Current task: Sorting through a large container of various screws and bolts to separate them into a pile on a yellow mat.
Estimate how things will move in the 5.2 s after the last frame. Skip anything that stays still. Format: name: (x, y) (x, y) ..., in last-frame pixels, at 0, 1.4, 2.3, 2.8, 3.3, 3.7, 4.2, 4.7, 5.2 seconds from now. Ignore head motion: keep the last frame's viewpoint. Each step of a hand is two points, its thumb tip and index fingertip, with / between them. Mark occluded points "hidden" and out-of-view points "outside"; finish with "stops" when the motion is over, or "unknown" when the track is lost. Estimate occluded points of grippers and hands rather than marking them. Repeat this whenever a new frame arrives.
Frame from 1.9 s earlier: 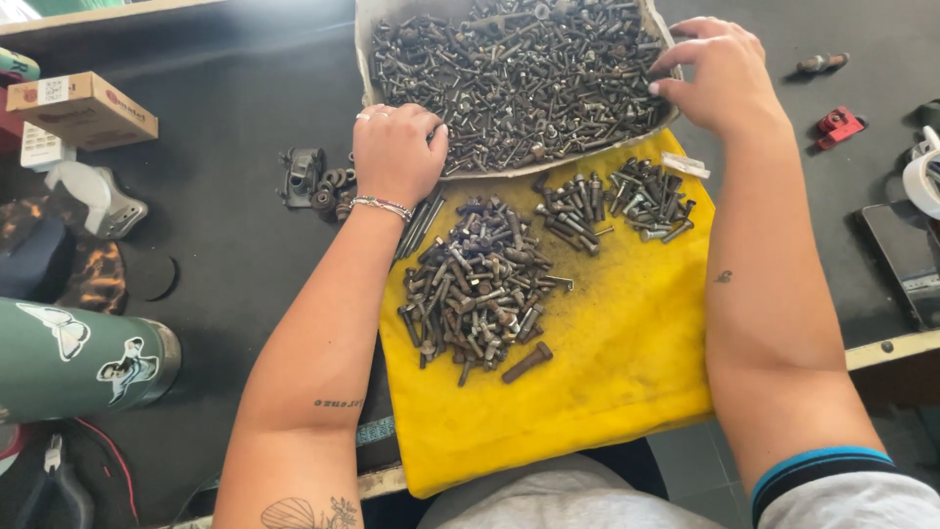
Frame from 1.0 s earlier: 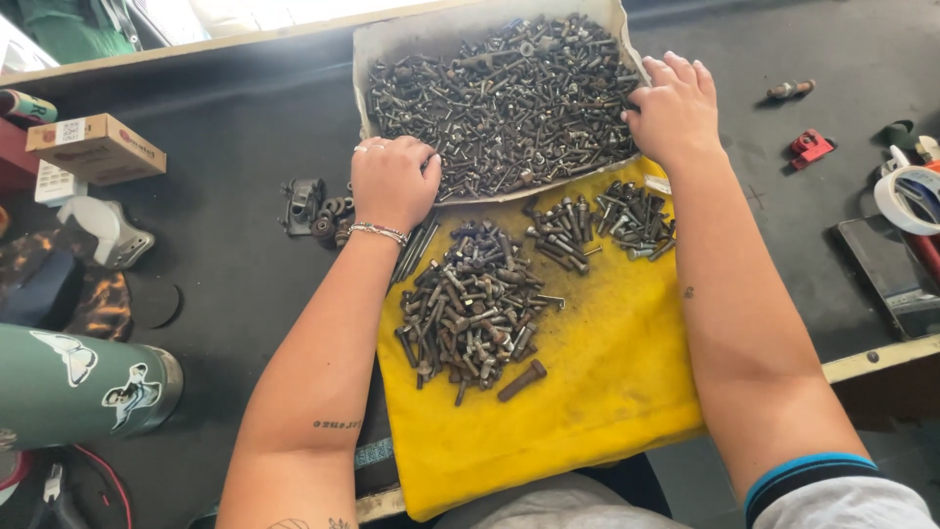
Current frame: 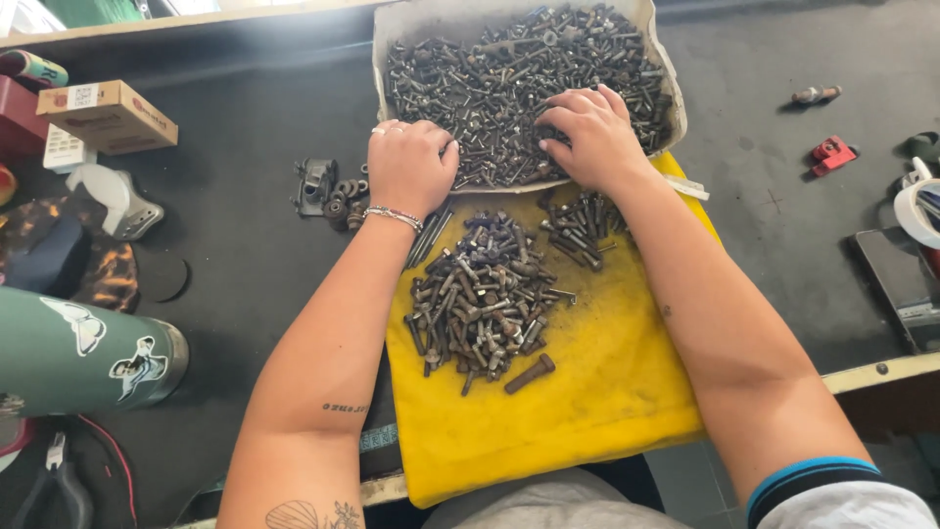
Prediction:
small dark screw: hidden (554, 137) (480, 243) hidden hidden hidden hidden hidden hidden
right hand: (543, 143)/(539, 124) (553, 146)/(555, 141) (485, 249)/(483, 244) (592, 465)/(536, 475) (577, 438)/(532, 420) (509, 409)/(453, 384) (495, 203)/(487, 169) (644, 83)/(647, 72) (656, 75)/(646, 79)

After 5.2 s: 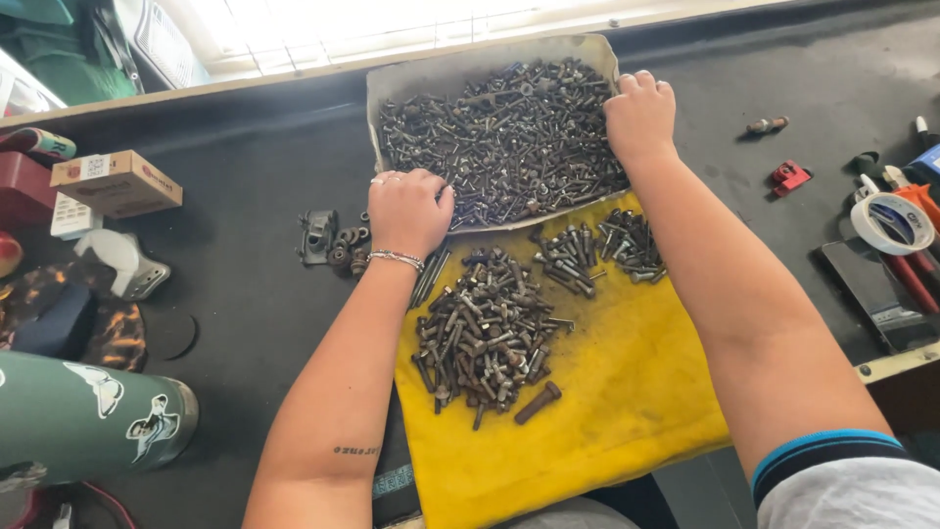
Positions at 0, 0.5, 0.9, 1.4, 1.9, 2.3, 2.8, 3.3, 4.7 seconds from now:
silver bolt: hidden (590, 107) (595, 215) (548, 269) (514, 289) (518, 290) (519, 304) (529, 291) (637, 240)
right hand: (622, 118)/(613, 122) (593, 111)/(592, 108) (608, 219)/(600, 170) (555, 278)/(548, 247) (521, 295)/(505, 276) (529, 293)/(515, 285) (525, 311)/(515, 301) (534, 300)/(523, 285) (647, 237)/(639, 225)

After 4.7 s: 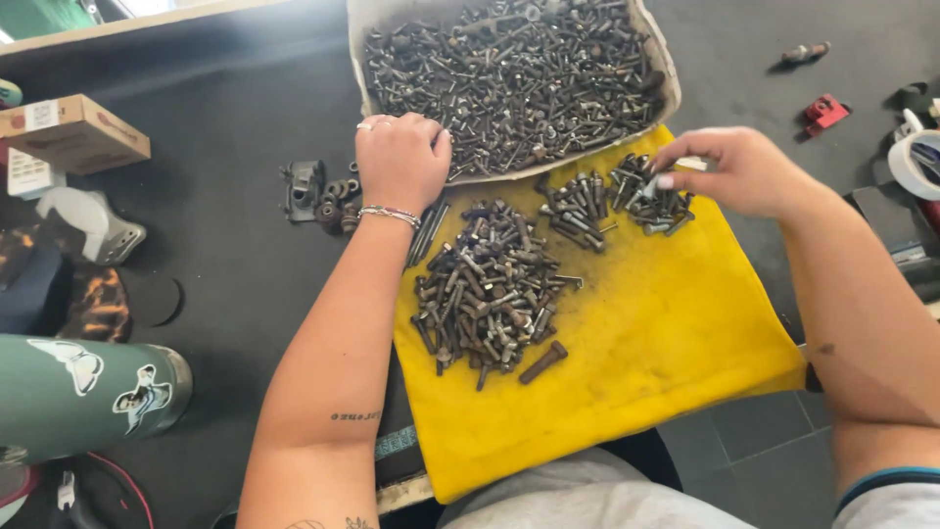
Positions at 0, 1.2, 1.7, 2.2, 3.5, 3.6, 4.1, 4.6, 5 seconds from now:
thin metal screw: hidden hidden hidden hidden (659, 153) (655, 163) (540, 268) hidden hidden
right hand: (663, 183)/(655, 170) (626, 60)/(622, 38) (614, 73)/(622, 52) (620, 71)/(612, 59) (670, 149)/(659, 152) (669, 160)/(652, 168) (538, 281)/(541, 265) (595, 200)/(598, 183) (615, 186)/(615, 170)

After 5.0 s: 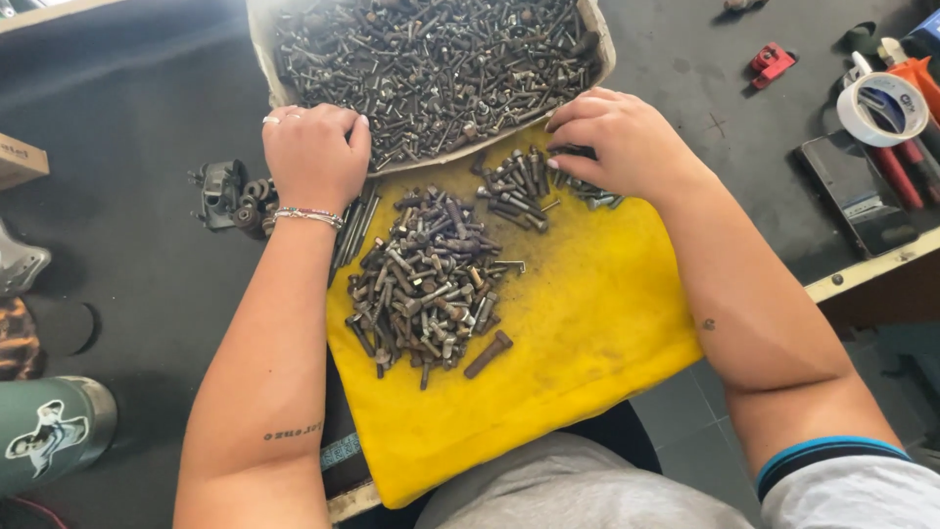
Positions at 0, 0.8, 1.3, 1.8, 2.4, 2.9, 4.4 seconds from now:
left hand: (357, 115)/(352, 147) (359, 115)/(352, 148) (357, 115)/(352, 147) (357, 115)/(351, 150) (360, 122)/(357, 125) (361, 121)/(356, 124) (358, 118)/(354, 147)
right hand: (553, 162)/(552, 145) (577, 181)/(573, 173) (581, 126)/(577, 119) (571, 138)/(563, 128) (557, 177)/(557, 156) (573, 174)/(567, 157) (483, 243)/(474, 227)

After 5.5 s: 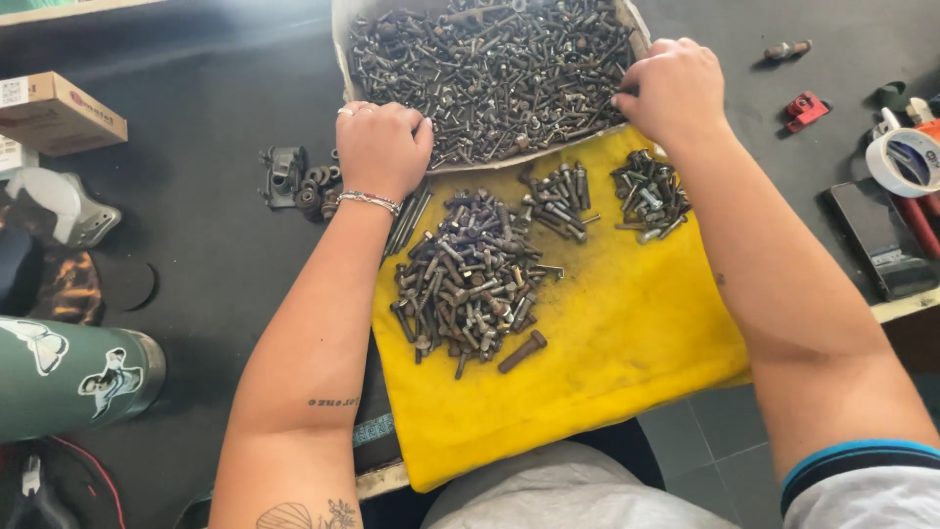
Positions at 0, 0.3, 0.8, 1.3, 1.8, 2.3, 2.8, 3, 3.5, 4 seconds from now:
short steel bolt: hidden hidden (574, 176) (534, 219) hidden hidden hidden hidden hidden hidden
left hand: (422, 118)/(414, 143) (422, 120)/(413, 142) (422, 117)/(414, 143) (422, 116)/(415, 140) (423, 122)/(418, 124) stops
right hand: (614, 97)/(625, 89) (642, 91)/(637, 95) (572, 184)/(575, 166) (542, 234)/(551, 213) (525, 225)/(525, 201) (527, 230)/(531, 206) (532, 227)/(536, 205) stops

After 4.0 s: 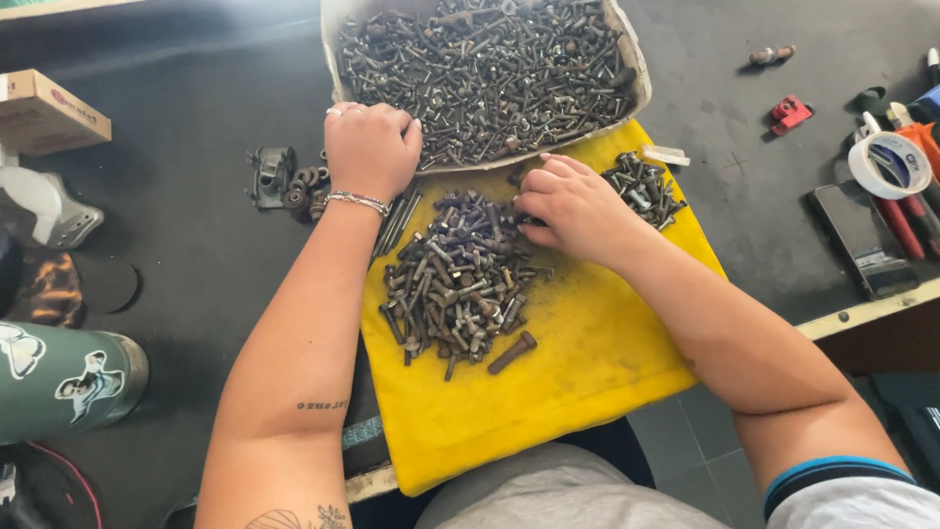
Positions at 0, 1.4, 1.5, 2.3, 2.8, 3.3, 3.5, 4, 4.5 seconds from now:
right hand: (523, 232)/(530, 212) (527, 250)/(521, 210) (529, 247)/(521, 214) (527, 234)/(523, 218) (490, 232)/(485, 219) (503, 225)/(489, 222) (505, 225)/(492, 220) (509, 230)/(496, 225) (527, 205)/(516, 197)

